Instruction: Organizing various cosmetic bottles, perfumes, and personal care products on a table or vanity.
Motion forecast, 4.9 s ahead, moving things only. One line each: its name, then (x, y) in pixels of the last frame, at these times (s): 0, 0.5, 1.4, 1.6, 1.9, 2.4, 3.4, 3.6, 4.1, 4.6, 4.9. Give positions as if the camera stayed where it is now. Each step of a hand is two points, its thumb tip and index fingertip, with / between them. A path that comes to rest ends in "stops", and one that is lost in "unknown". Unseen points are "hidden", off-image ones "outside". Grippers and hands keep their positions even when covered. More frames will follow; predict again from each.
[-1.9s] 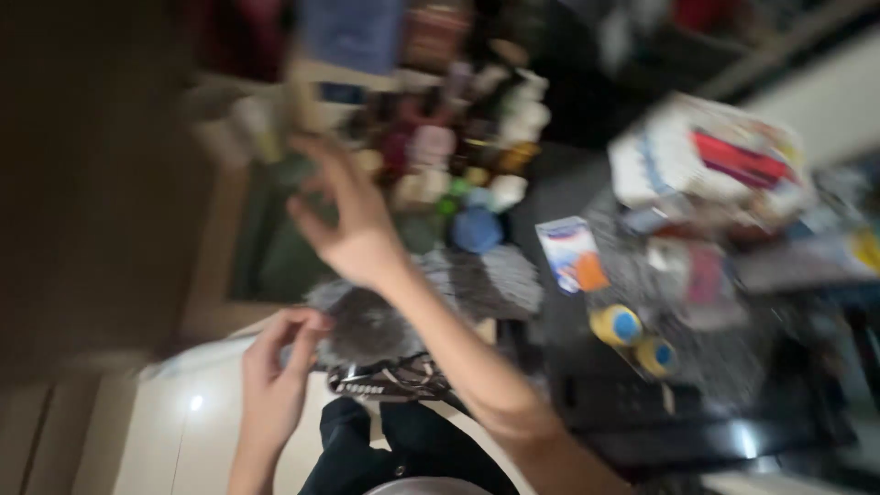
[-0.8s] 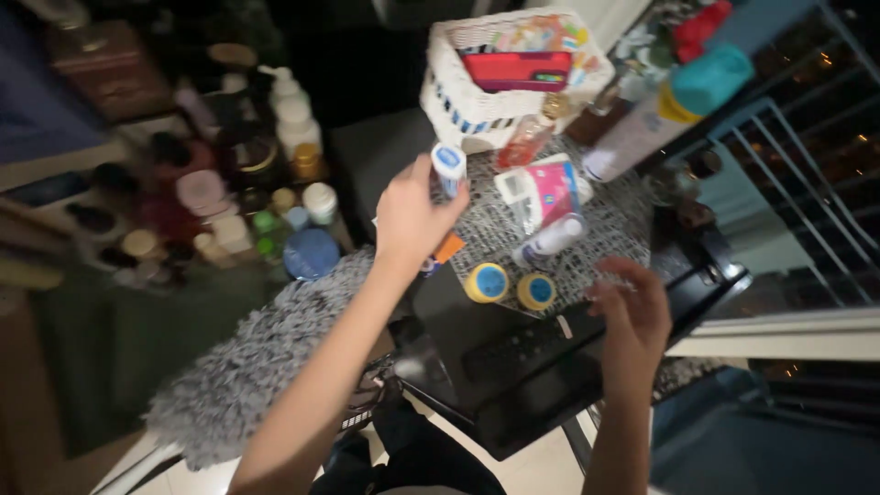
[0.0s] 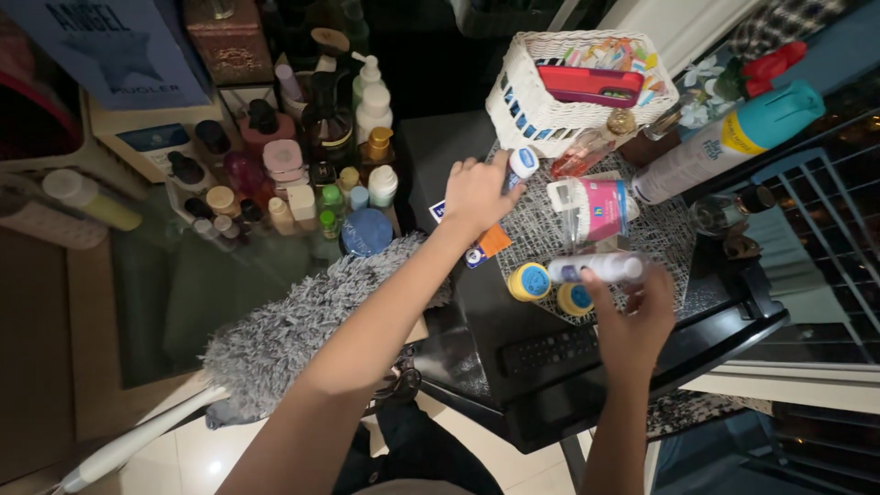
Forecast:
white and blue Polident tube: (517, 170) (483, 178) stops
white and lavender pump bottle: (595, 268) (408, 291) (120, 296) (186, 321) (191, 343) (91, 387) (64, 454) (56, 454) (102, 381) (124, 247) (124, 223)
amber perfume bottle with gold cap: (591, 146) (591, 146) (591, 146) (564, 138) (579, 154) (192, 230) (102, 268) (112, 246) (120, 217) (102, 172) (102, 172)
left hand: (521, 188)/(504, 156) (406, 332)/(406, 286) (180, 301)/(152, 293) (244, 330)/(220, 310) (244, 354)/(217, 331) (152, 388)/(138, 368) (123, 443)/(107, 430) (122, 442)/(103, 430) (143, 384)/(102, 381) (150, 265)/(103, 243) (148, 241)/(103, 221)
right hand: (585, 275)/(617, 265) (408, 313)/(416, 269) (644, 156)/(676, 142) (555, 133)/(584, 114) (565, 139)/(587, 128) (210, 254)/(178, 236) (111, 288)/(54, 242) (131, 247)/(63, 206) (139, 221)/(59, 169) (123, 213)/(83, 164) (266, 278)/(272, 239)

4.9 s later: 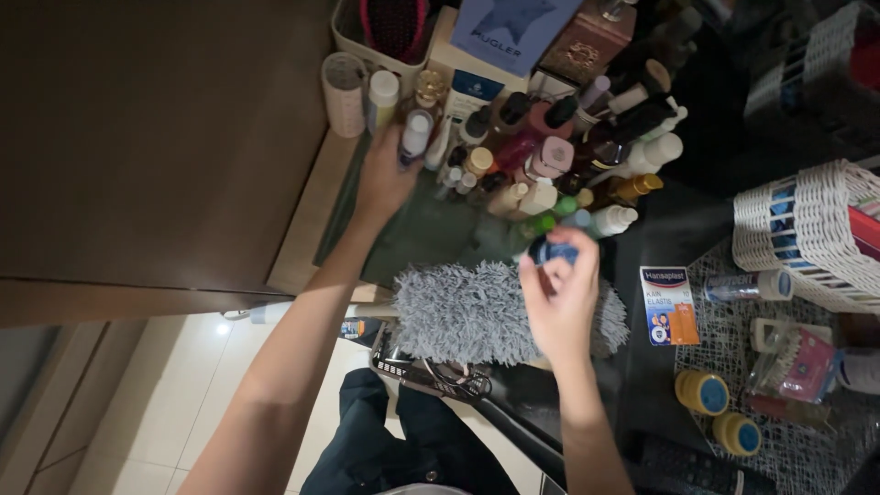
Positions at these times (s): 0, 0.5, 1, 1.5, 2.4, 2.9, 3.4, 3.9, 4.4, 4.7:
clear glass bottle with black and gold cap: outside outside outside outside outside (451, 230) (389, 149) (379, 144) stops
left hand: (420, 160)/(406, 128) (421, 160)/(408, 126) (569, 387)/(584, 389) (721, 463)/(734, 475) (679, 458)/(697, 412) (455, 263)/(435, 224) (404, 177)/(371, 130) (407, 177)/(357, 119) (675, 394)/(643, 384) (828, 475)/(816, 475)
right hand: (524, 258)/(554, 233) (554, 360)/(587, 334) outside outside outside (425, 253)/(464, 209) (482, 289)/(498, 258) (520, 348)/(532, 322) outside outside

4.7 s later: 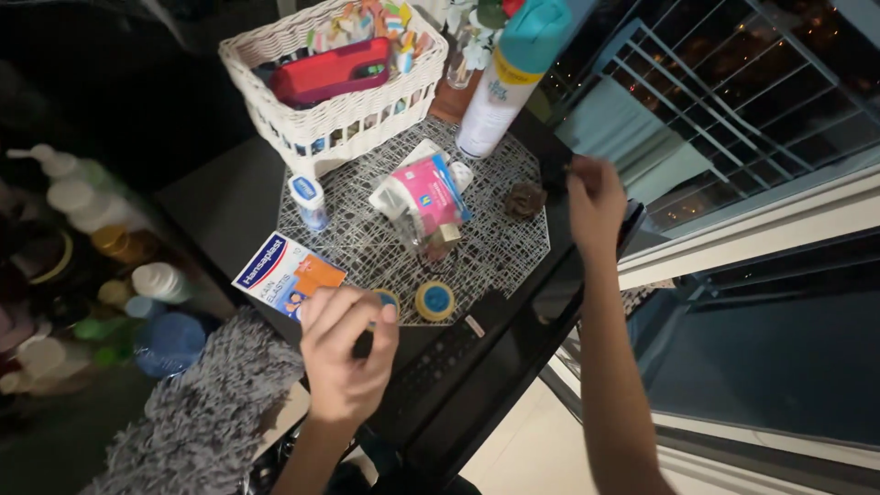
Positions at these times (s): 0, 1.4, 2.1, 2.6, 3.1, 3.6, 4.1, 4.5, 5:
dark dropper bottle with white top: (558, 172) outside outside outside outside outside outside stops
black square compact: (527, 188) (527, 188) (527, 188) (527, 188) (527, 188) (562, 164) (543, 168) (407, 236) (123, 378)
left hand: (389, 306)/(383, 317) outside outside outside (416, 322)/(402, 282) (399, 351)/(371, 304) (262, 469)/(228, 428) outside (144, 449)/(85, 412)
right hand: (574, 174)/(578, 165) outside outside (254, 459)/(245, 425) (533, 252)/(544, 232) (560, 188)/(585, 135) (534, 185)/(550, 150) (533, 234)/(554, 206) (145, 392)/(134, 327)

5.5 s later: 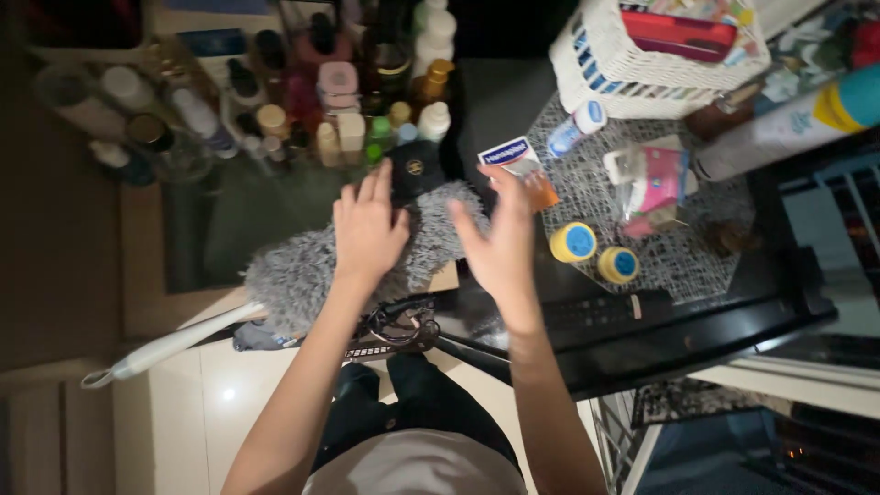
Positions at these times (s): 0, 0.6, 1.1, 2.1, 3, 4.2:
yellow jar with blue lid: (573, 242) (570, 235) (244, 204) (254, 327) (412, 265) (207, 374)
yellow jar with blue lid: (619, 264) (611, 256) (497, 229) hidden (263, 173) (263, 173)
small pink perfume bottle with beige cap: (649, 223) (649, 223) (649, 223) hidden (683, 209) (237, 177)
left hand: (403, 213)/(383, 155) (570, 253)/(572, 212) (263, 215)/(224, 190) (274, 341)/(225, 317) (429, 284)/(403, 241) (245, 382)/(188, 360)
right hand: (455, 207)/(485, 173) (596, 265)/(627, 243) (479, 250)/(507, 203) (275, 180)/(251, 138) (680, 208)/(704, 196) (242, 196)/(216, 162)

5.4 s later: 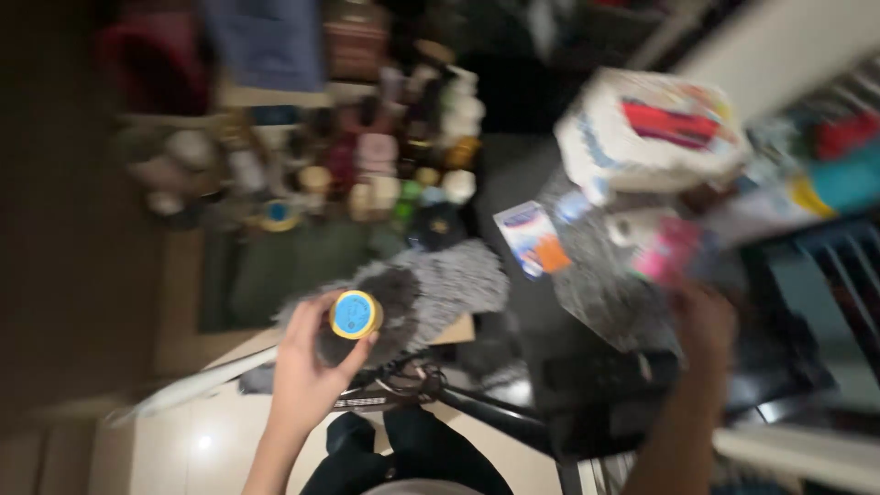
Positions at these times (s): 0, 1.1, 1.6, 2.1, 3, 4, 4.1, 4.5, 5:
yellow jar with blue lid: (355, 315) (271, 280) stops
pink bag of cotton buds: (670, 249) (299, 45) (306, 75) (274, 95) hidden hidden hidden hidden hidden
Hansaplast plaster packet: (532, 239) (532, 239) (532, 239) (532, 239) (532, 239) (591, 279) (583, 275) (600, 292) (645, 283)
black remote control: (612, 371) (612, 371) (612, 371) (612, 371) (612, 371) (626, 380) (624, 382) (642, 365) (650, 333)
left hand: (372, 336)/(344, 297) (275, 73)/(260, 54) (276, 78)/(246, 45) (291, 158)/(275, 136) (539, 374)/(481, 372) (614, 329)/(609, 269) (605, 341)/(611, 264) (588, 333)/(614, 256) (643, 322)/(648, 247)
right hand: (678, 302)/(675, 289) (329, 86)/(347, 69) (335, 95)/(358, 91) (418, 285)/(426, 261) (678, 364)/(684, 351) (669, 409)/(682, 360) (656, 409)/(665, 365) (665, 390)/(670, 351) (701, 351)/(718, 313)

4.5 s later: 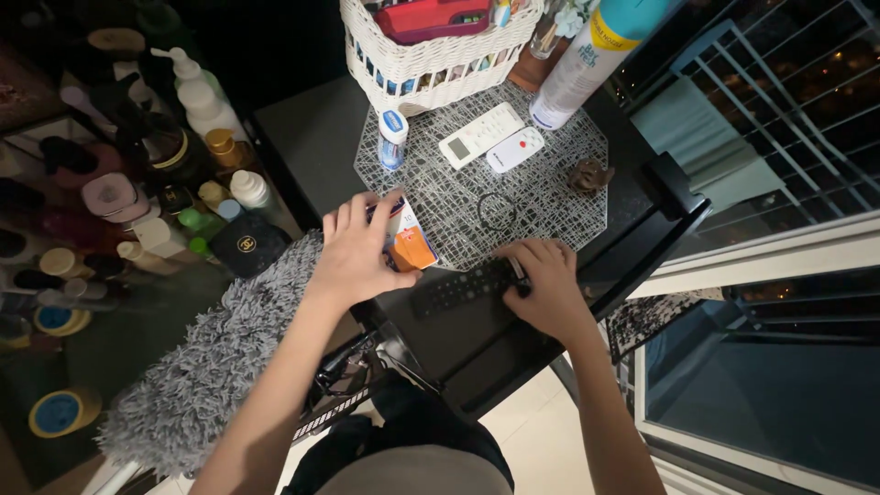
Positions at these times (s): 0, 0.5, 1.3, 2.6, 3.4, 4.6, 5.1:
white and blue Polident tube: (392, 140) (392, 140) (384, 127) (419, 130) stops
Hansaplast plaster packet: (404, 237) (446, 202) (441, 208) stops
black remote control: (474, 286) (472, 249) (482, 250) stops
brown hair claw clip: (588, 176) (588, 176) (509, 198) (518, 191) stops
red phone case: (433, 18) (433, 18) (433, 18) (576, 213) (567, 189) stops
left hand: (414, 283)/(399, 191) (465, 240)/(433, 162) (398, 147)/(373, 116) (440, 216)/(420, 179) (368, 370)/(356, 343) (315, 103)/(262, 79) (305, 104)/(251, 78)
right hand: (511, 293)/(498, 255) (533, 234)/(528, 193) (515, 192)/(510, 153) (576, 262)/(588, 255) (418, 387)/(416, 349) (429, 359)/(430, 339) (526, 379)/(531, 354)

